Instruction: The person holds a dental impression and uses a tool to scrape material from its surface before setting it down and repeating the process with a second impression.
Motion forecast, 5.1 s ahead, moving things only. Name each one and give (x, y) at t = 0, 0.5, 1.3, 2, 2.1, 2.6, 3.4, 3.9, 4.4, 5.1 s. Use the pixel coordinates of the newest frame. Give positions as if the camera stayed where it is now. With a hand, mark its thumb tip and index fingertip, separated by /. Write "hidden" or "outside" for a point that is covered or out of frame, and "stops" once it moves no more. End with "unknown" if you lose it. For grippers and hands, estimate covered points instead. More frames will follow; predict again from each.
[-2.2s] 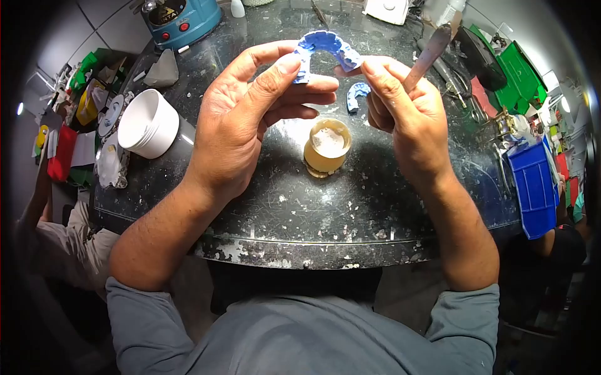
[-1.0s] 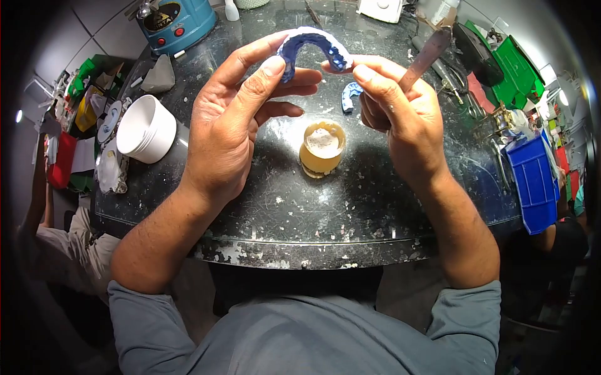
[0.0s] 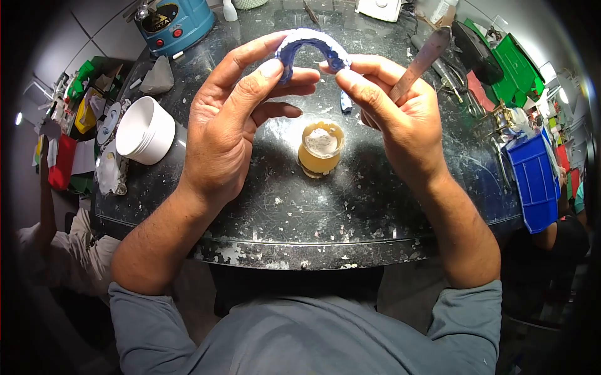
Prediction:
large blue dental impression: (311, 38) (311, 39) (313, 65) (302, 60) (301, 62) (306, 63) (308, 65) (278, 71) (280, 75) (284, 72)
metal scalpel: (408, 80) (407, 80) (407, 82) (411, 79) (403, 102) (395, 121) (396, 128) (398, 135) (385, 148) (406, 145)
left hand: (264, 65)/(286, 37) (264, 67)/(285, 38) (271, 70)/(305, 63) (284, 88)/(300, 61) (287, 90)/(299, 58) (291, 94)/(299, 60) (296, 99)/(299, 68) (244, 70)/(279, 56) (240, 75)/(281, 63) (244, 76)/(285, 62)
right hand: (347, 81)/(335, 69) (345, 79)/(335, 69) (350, 81)/(342, 71) (382, 69)/(374, 31) (370, 83)/(373, 44) (349, 96)/(354, 76) (355, 93)/(355, 83) (363, 109)/(356, 87) (339, 122)/(342, 107) (360, 120)/(358, 94)

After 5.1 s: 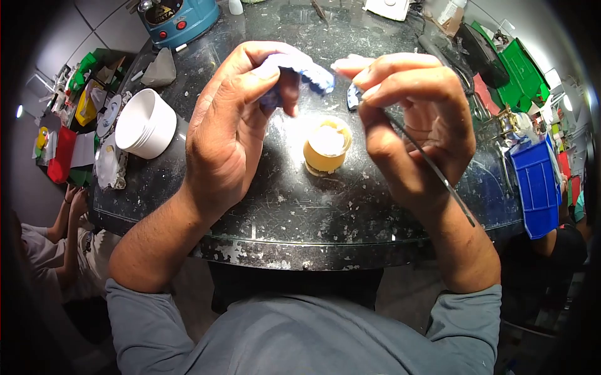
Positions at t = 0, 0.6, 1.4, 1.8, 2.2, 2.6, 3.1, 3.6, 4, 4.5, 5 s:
large blue dental impression: (294, 67) (317, 69) (319, 72) (319, 73) (319, 74) (318, 74) (318, 75) (312, 72) (311, 68) stops
metal scalpel: (418, 148) (411, 137) (413, 131) (415, 133) (414, 133) (414, 133) (416, 132) (443, 128) (436, 144) (443, 95) (435, 100)
left hand: (251, 69)/(294, 56) (300, 104)/(306, 51) (306, 112)/(306, 59) (307, 115)/(306, 60) (309, 116)/(305, 59) (307, 111)/(305, 58) (306, 114)/(305, 61) (285, 90)/(306, 59) (289, 91)/(304, 53) (285, 86)/(300, 49) (283, 79)/(304, 49)
right hand: (371, 120)/(372, 93) (371, 103)/(376, 86) (368, 104)/(375, 86) (370, 108)/(374, 92) (372, 108)/(374, 91) (370, 108)/(371, 91) (368, 108)/(371, 91) (411, 66)/(365, 21) (407, 95)/(345, 59) (455, 67)/(423, 19) (387, 71)/(382, 38)

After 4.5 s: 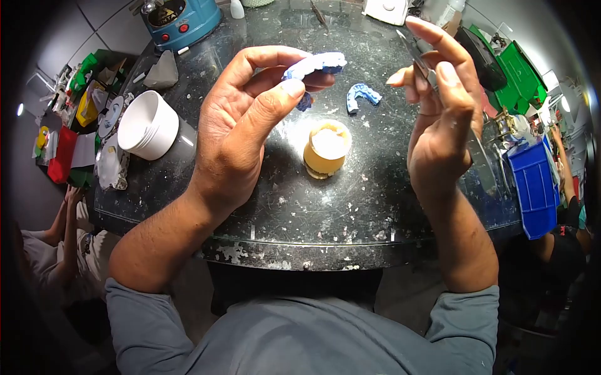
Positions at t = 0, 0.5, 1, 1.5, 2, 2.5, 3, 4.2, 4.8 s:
large blue dental impression: (309, 68) (311, 70) (313, 72) (317, 77) (323, 57) (320, 54) (322, 57) (322, 61) (317, 64)
metal scalpel: (439, 98) (432, 104) (450, 116) (419, 105) (408, 106) (404, 108) (413, 126) (405, 133) (400, 134)
left hand: (288, 90)/(303, 54) (286, 83)/(307, 54) (286, 83)/(313, 53) (294, 94)/(318, 58) (301, 95)/(310, 44) (292, 84)/(304, 40) (294, 86)/(301, 57) (300, 93)/(298, 66) (301, 96)/(297, 65)
right hand: (451, 71)/(421, 26) (386, 76)/(381, 45) (446, 83)/(399, 21) (381, 75)/(366, 49) (357, 82)/(355, 58) (353, 85)/(351, 62) (375, 93)/(386, 65) (374, 109)/(375, 92) (366, 108)/(366, 91)

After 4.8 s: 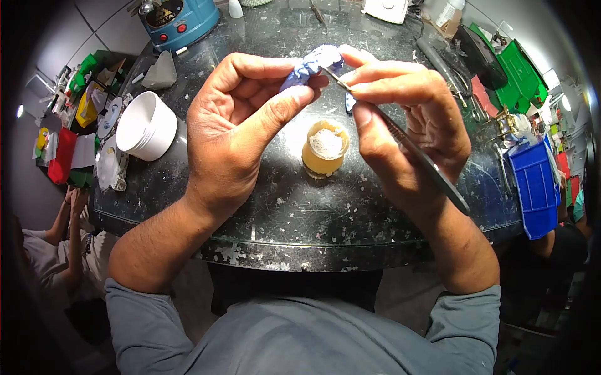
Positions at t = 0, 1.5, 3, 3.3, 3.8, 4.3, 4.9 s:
large blue dental impression: (313, 64) (312, 69) (308, 73) (306, 74) (308, 72) (312, 76) (318, 74)
metal scalpel: (398, 134) (400, 136) (395, 137) (393, 138) (406, 132) (433, 136) (399, 118)
left hand: (297, 96)/(293, 64) (300, 96)/(294, 67) (300, 93)/(292, 69) (300, 94)/(293, 67) (297, 89)/(296, 67) (301, 90)/(303, 54) (301, 87)/(305, 50)
right hand: (363, 107)/(363, 90) (365, 109)/(363, 95) (360, 110)/(358, 90) (357, 113)/(354, 97) (372, 107)/(365, 83) (440, 104)/(399, 45) (366, 97)/(376, 61)

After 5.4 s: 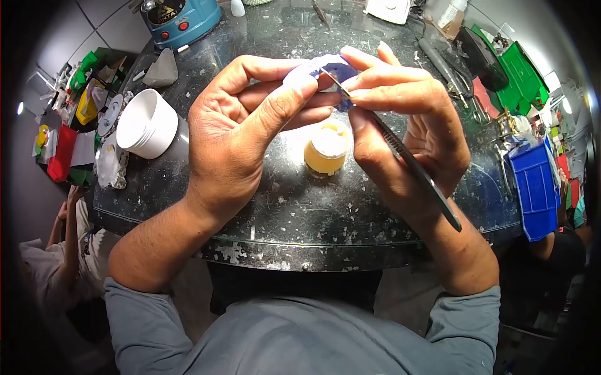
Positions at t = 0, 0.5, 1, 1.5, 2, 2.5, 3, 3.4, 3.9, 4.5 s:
large blue dental impression: (324, 67) (324, 67) (322, 69) (325, 66) (337, 75) (337, 77) (322, 85) (313, 93) (307, 100) (310, 105)
metal scalpel: (395, 143) (398, 142) (399, 141) (423, 128) (450, 132) (413, 125) (404, 132) (434, 127) (397, 153) (402, 153)
left hand: (297, 83)/(305, 59) (299, 87)/(303, 67) (299, 92)/(299, 66) (303, 86)/(308, 47) (310, 81)/(321, 54) (317, 100)/(328, 51) (302, 90)/(318, 62) (300, 96)/(319, 69) (301, 106)/(317, 73) (304, 105)/(318, 79)
right hand: (360, 111)/(361, 93) (357, 114)/(361, 95) (361, 112)/(361, 93) (387, 100)/(383, 49) (457, 91)/(385, 54) (359, 91)/(360, 62) (345, 104)/(347, 82) (405, 93)/(401, 25) (346, 115)/(362, 101) (345, 117)/(356, 103)

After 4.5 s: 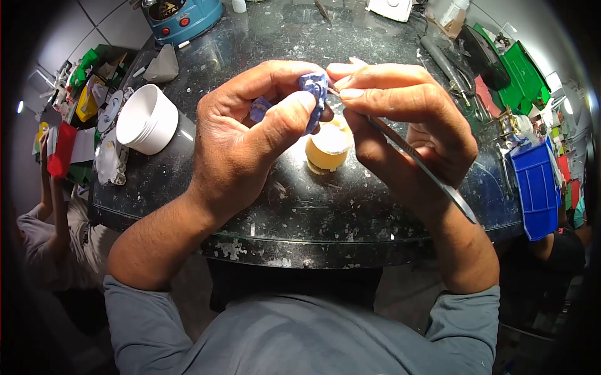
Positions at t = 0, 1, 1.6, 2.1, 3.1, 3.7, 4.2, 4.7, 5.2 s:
large blue dental impression: (313, 99) (311, 115) (313, 114) (311, 110) (308, 101) (309, 112) (307, 115) (309, 103) (316, 87)
metal scalpel: (406, 148) (413, 156) (418, 149) (413, 146) (415, 146) (413, 145) (419, 141) (437, 146) (436, 103)
left hand: (307, 99)/(321, 73) (297, 102)/(323, 83) (298, 106)/(325, 83) (309, 101)/(324, 86) (319, 108)/(321, 86) (309, 98)/(322, 86) (295, 92)/(324, 89) (285, 71)/(321, 69) (305, 72)/(315, 47)
right hand: (348, 111)/(360, 97) (358, 113)/(361, 101) (363, 120)/(357, 98) (362, 116)/(354, 95) (359, 117)/(351, 95) (359, 111)/(356, 92) (364, 108)/(366, 84) (398, 92)/(352, 49) (448, 69)/(382, 32)

